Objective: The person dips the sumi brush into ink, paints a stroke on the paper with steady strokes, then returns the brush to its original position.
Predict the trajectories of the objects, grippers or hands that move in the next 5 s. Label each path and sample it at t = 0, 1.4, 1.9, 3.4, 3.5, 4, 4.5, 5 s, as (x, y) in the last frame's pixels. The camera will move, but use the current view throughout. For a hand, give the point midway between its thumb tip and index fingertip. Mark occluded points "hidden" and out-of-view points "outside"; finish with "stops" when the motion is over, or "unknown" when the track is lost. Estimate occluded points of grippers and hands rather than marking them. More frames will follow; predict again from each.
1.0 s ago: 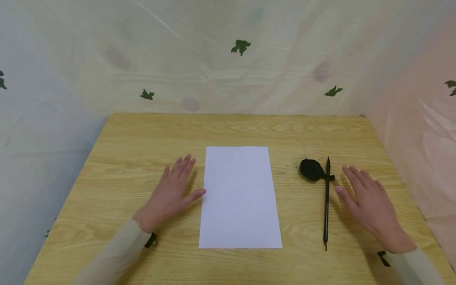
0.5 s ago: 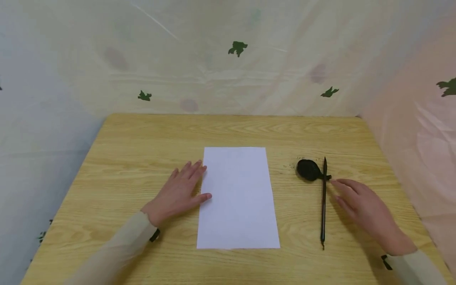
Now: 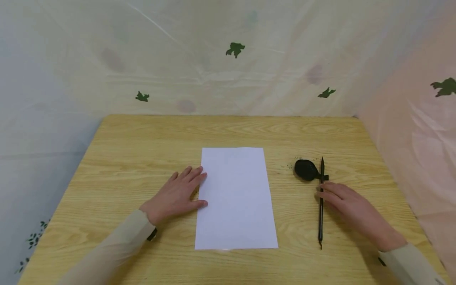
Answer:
black sumi brush: (321, 201) (335, 187) (353, 176) (360, 149) (359, 148) (355, 145) (351, 146) (350, 147)
right hand: (323, 198) (335, 180) (339, 166) (347, 150) (346, 150) (342, 149) stops

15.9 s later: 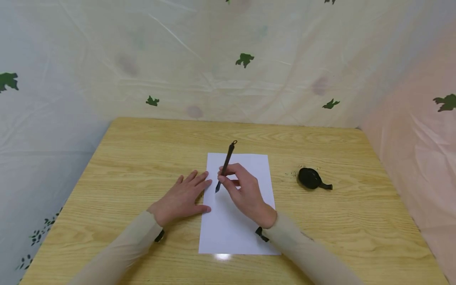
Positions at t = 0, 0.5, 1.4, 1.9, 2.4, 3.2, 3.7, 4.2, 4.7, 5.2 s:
black sumi brush: (224, 168) (217, 169) (214, 171) (215, 171) (217, 171) (219, 171) (221, 171) stops

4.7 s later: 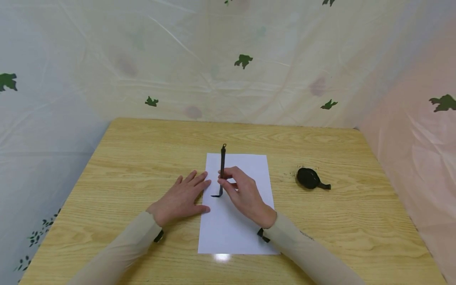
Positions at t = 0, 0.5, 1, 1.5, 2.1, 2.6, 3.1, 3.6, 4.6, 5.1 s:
black sumi brush: (222, 172) (223, 172) (225, 172) (226, 172) (227, 172) (229, 172) (230, 172) (231, 172) (233, 171) (235, 172)
right hand: (220, 179) (221, 179) (222, 178) (224, 178) (225, 179) (226, 178) (227, 178) (229, 178) stops

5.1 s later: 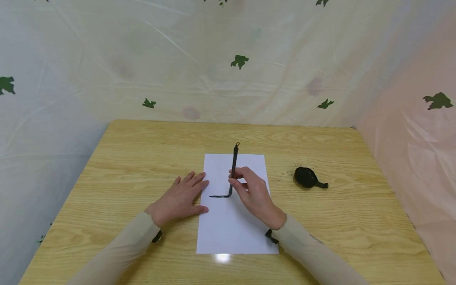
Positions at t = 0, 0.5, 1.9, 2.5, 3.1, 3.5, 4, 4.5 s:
black sumi brush: (233, 172) (235, 172) (241, 171) (243, 172) (246, 171) (249, 171) (251, 171) (254, 171)
right hand: (230, 178) (232, 178) (238, 177) (240, 177) (243, 177) (245, 178) (248, 177) (250, 178)

